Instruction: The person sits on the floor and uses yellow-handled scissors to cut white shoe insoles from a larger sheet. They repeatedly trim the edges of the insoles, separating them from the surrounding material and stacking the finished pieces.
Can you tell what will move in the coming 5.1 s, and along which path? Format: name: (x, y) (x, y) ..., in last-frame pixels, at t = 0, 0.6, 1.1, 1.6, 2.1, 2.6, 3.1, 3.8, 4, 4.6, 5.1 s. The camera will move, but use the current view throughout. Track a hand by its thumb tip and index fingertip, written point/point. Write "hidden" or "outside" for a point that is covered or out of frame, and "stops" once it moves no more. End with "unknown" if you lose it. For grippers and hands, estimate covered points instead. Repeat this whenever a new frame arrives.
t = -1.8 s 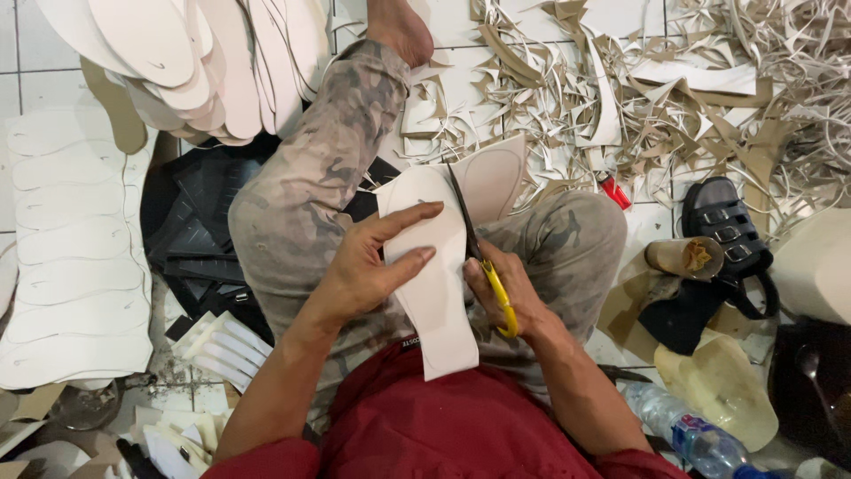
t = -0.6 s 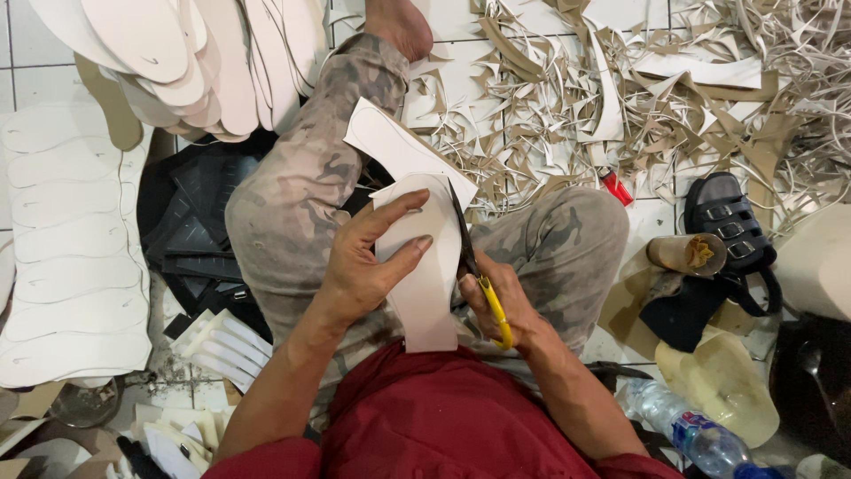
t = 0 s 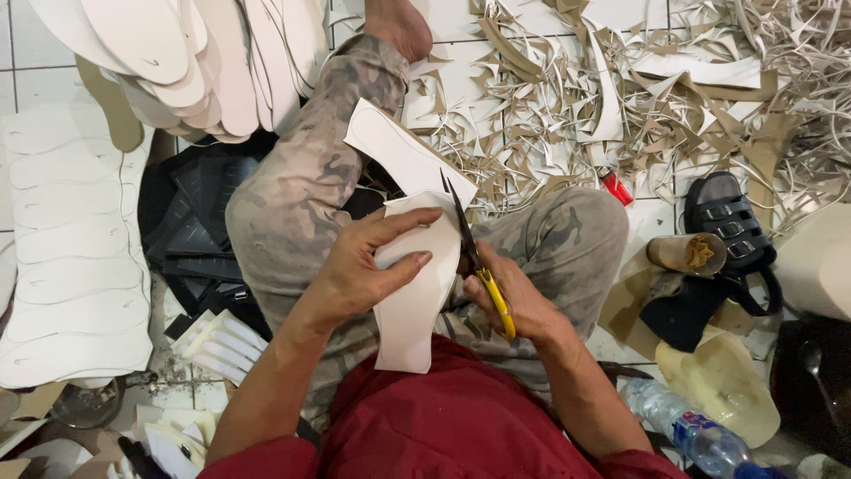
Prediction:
yellow-handled scissors: (479, 266) (484, 268) (499, 266) (477, 267) (473, 264) (477, 267) (478, 265) (501, 255) (476, 267) (468, 278) (468, 279)
white insole with check mark: (415, 279) (395, 284) (371, 274) (332, 178) (370, 186) (373, 191) (358, 185) (413, 204) (377, 174) stops
left hand: (428, 255)/(435, 213) (419, 259)/(433, 217) (396, 235)/(411, 204) (395, 219)/(390, 193) (445, 227)/(433, 194) (449, 227)/(435, 195) (443, 229)/(432, 195) (455, 260)/(445, 222) (422, 227)/(401, 187) (444, 226)/(402, 177) (441, 222)/(397, 176)
right hand: (467, 274)/(463, 268) (476, 273)/(482, 281) (490, 273)/(499, 282) (470, 276)/(467, 288) (469, 272)/(443, 261) (472, 271)/(456, 288) (473, 265)/(464, 287) (458, 259)/(458, 261) (475, 286)/(461, 285) (460, 295)/(443, 290) (458, 291)/(444, 291)

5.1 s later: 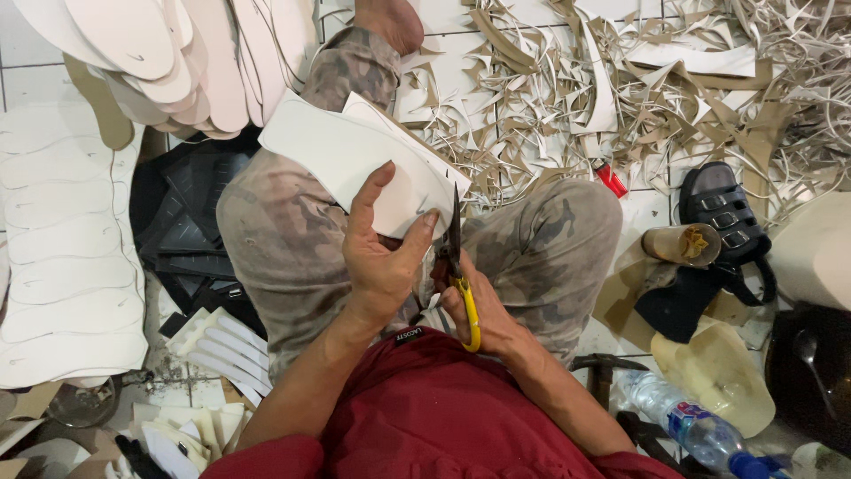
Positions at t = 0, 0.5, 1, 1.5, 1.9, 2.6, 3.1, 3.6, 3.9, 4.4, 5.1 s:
yellow-handled scissors: (459, 273) (466, 273) (472, 274) (472, 272) (474, 272) (475, 268) (478, 271) (466, 276) (467, 276) (470, 289) (463, 272)
white insole with check mark: (362, 162) (357, 157) (351, 151) (353, 147) (357, 146) (378, 162) (377, 171) (392, 210) (391, 213) (398, 222) (407, 232)
left hand: (431, 216)/(385, 170) (429, 220)/(392, 171) (421, 220)/(398, 172) (411, 218)/(385, 165) (406, 220)/(384, 166) (417, 236)/(405, 179) (409, 240)/(402, 186) (409, 230)/(390, 165) (410, 228)/(390, 164) (409, 222)/(387, 158) (405, 208)/(400, 167)
right hand: (449, 284)/(436, 284) (464, 276)/(452, 291) (464, 280)/(464, 293) (464, 278)/(454, 279) (471, 276)/(462, 290) (468, 273)/(464, 276) (468, 278)/(474, 288) (451, 290)/(462, 287) (458, 284)/(466, 291) (449, 293)/(451, 287) (457, 280)/(448, 282)

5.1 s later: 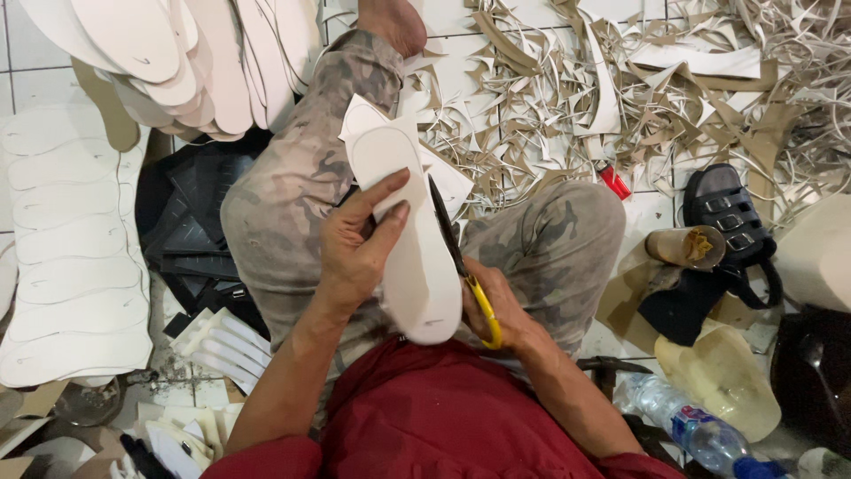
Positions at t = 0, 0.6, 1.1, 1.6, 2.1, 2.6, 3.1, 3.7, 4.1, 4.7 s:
yellow-handled scissors: (465, 273) (471, 273) (472, 262) (471, 265) (479, 260) (483, 265) (489, 272) (493, 279) (495, 283) (483, 280)
white insole with check mark: (410, 233) (426, 248) (435, 264) (423, 253) (424, 265) (403, 276) (377, 283) (361, 289) (355, 295) (369, 295)
left hand: (407, 210)/(403, 168) (426, 223)/(406, 168) (439, 239)/(427, 186) (427, 228)/(417, 184) (436, 241)/(433, 196) (424, 245)/(432, 199) (406, 253)/(423, 211) (394, 264)/(418, 228) (388, 269)/(416, 234) (406, 276)/(429, 251)
right hand: (460, 281)/(450, 283) (450, 292)/(443, 279) (448, 285)/(443, 253) (462, 271)/(452, 269) (476, 257)/(456, 266) (476, 264)/(472, 276) (478, 277)/(486, 290) (482, 287)/(501, 295) (483, 297)/(504, 299) (473, 288)/(495, 300)

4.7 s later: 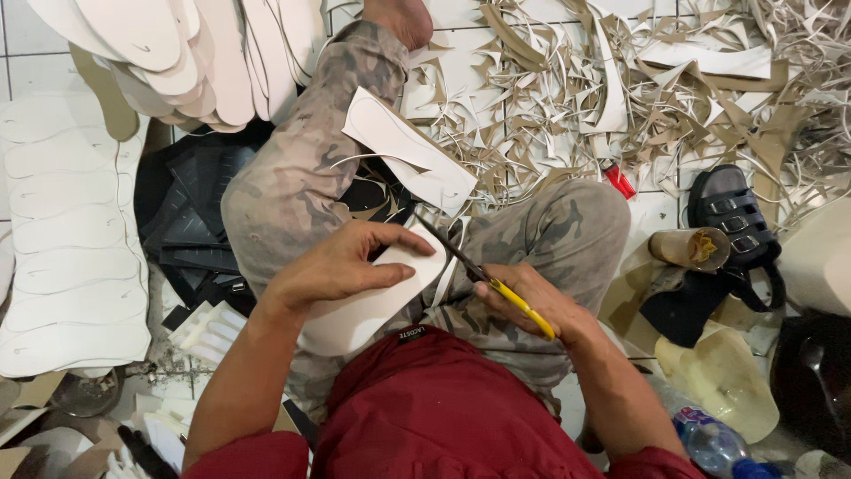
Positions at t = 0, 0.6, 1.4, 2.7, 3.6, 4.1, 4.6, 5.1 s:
yellow-handled scissors: (487, 278) (481, 269) (479, 270) (493, 273) (477, 272) (481, 272) (480, 274) (499, 228)
white insole with check mark: (372, 293) (377, 202) (340, 208) (333, 172) (379, 131) (383, 139) (384, 138) (373, 143)
left hand: (410, 274)/(434, 249) (414, 228)/(398, 186) (442, 239)/(423, 203) (419, 241)/(411, 195) (433, 222)/(410, 170) (430, 222)/(410, 169) (429, 223)/(409, 169) (392, 210)/(365, 152)
right hand: (477, 286)/(498, 299) (474, 276)/(459, 286) (476, 272)/(452, 276) (486, 281)/(490, 290) (469, 282)/(465, 284) (473, 275)/(470, 286) (474, 279)/(473, 292) (491, 227)/(480, 262)

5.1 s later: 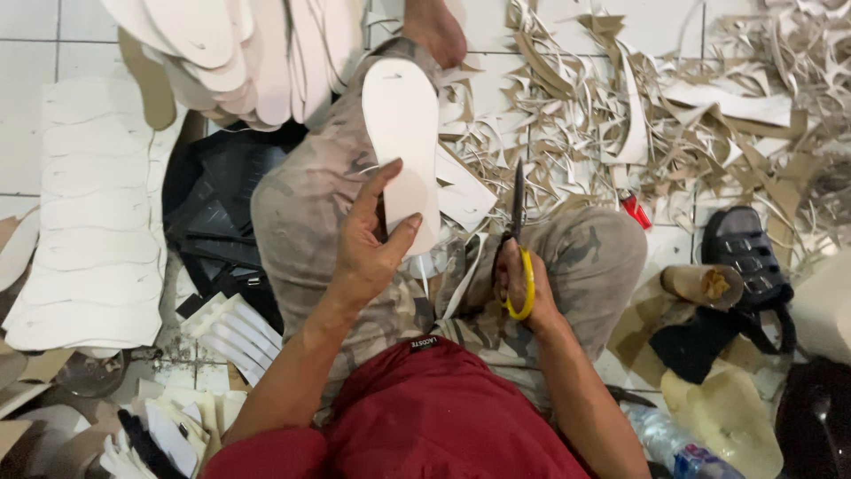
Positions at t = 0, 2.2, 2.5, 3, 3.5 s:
yellow-handled scissors: (516, 246) (519, 216) (519, 217) (524, 226) (526, 235)
white insole with check mark: (403, 154) (193, 12) stops
white sheet piece with traced outline: (461, 186) (461, 186) (436, 158) (452, 162) (484, 168)
left hand: (420, 219)/(400, 163) (441, 256)/(435, 250) (453, 212)/(445, 199) (459, 202)/(470, 194) (461, 195)/(433, 147)
right hand: (508, 245)/(495, 278) (510, 212)/(501, 239) (510, 213)/(502, 241) (512, 218)/(504, 244) (518, 232)/(504, 263)

